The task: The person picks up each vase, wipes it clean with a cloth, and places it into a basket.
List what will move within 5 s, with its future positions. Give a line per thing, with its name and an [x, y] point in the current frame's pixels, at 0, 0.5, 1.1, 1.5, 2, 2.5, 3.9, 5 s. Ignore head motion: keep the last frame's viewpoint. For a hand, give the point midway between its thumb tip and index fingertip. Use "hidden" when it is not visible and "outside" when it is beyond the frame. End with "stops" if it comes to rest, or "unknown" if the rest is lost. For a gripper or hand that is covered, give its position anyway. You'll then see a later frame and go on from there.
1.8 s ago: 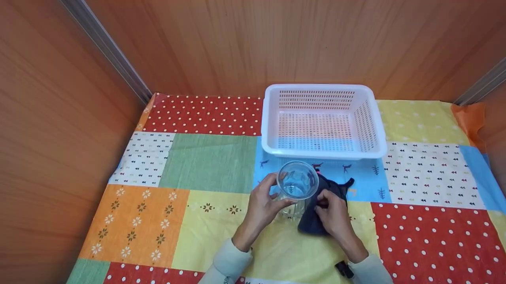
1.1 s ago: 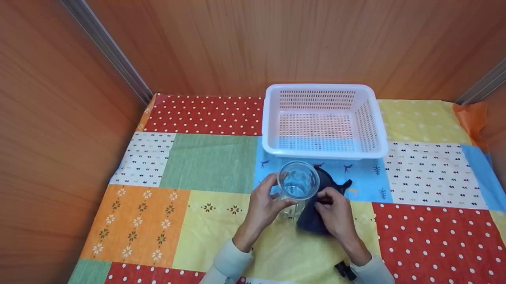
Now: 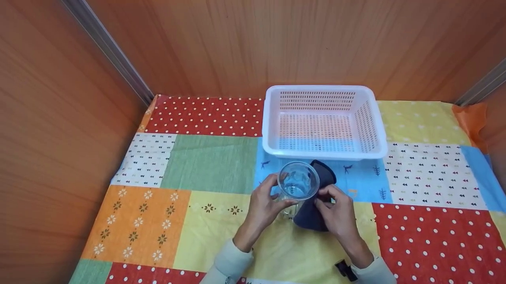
dark navy cloth: [316, 197] [318, 203] [322, 206] [322, 207] [317, 197] [317, 199] [322, 206] [317, 198]

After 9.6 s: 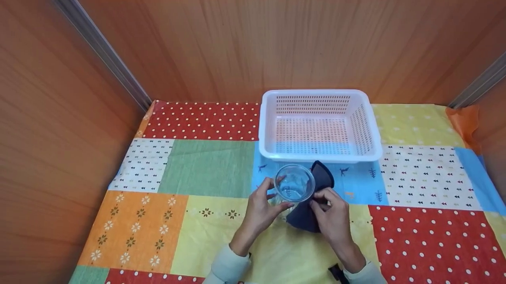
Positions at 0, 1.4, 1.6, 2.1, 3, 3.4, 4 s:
dark navy cloth: [311, 200] [317, 208] [319, 210] [317, 209] [312, 203] [314, 206] [319, 210]
right hand: [306, 200] [310, 210] [310, 211] [308, 209] [307, 203] [309, 207] [310, 211]

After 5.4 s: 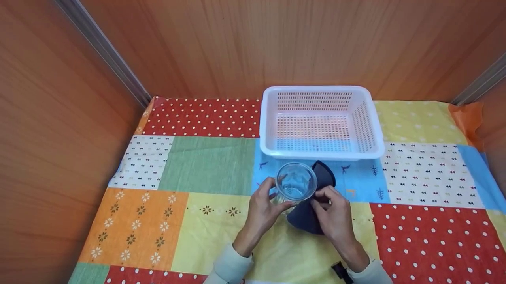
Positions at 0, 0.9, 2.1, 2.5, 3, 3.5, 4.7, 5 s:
dark navy cloth: [312, 200] [319, 207] [312, 201] [312, 200] [318, 207] [320, 208] [313, 200] [316, 205]

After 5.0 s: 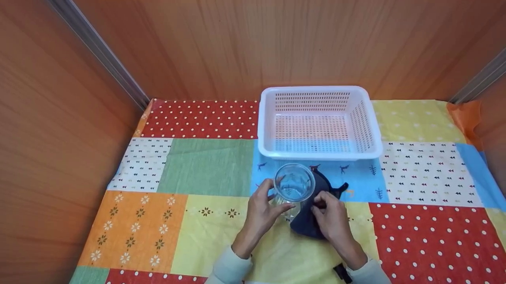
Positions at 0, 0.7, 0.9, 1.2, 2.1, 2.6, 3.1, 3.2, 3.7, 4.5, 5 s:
dark navy cloth: [315, 205] [320, 209] [319, 208] [314, 204] [312, 201] [314, 205] [318, 227] [319, 233] [322, 253] [323, 250] [324, 242]
right hand: [309, 206] [310, 209] [309, 207] [308, 203] [309, 184] [315, 191] [328, 218] [330, 224] [328, 231] [328, 229] [342, 224]

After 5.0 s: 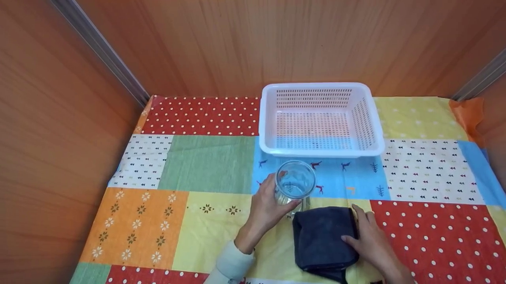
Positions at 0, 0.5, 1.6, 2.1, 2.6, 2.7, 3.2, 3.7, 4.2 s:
clear glass vase: [294, 188] [294, 188] [294, 188] [294, 188] [293, 189] [291, 188] [292, 163] [300, 114] [307, 111]
left hand: [289, 186] [289, 186] [290, 185] [291, 186] [293, 184] [292, 183] [292, 158] [299, 113] [311, 111]
right hand: [343, 221] [343, 232] [353, 164] [349, 154] stops

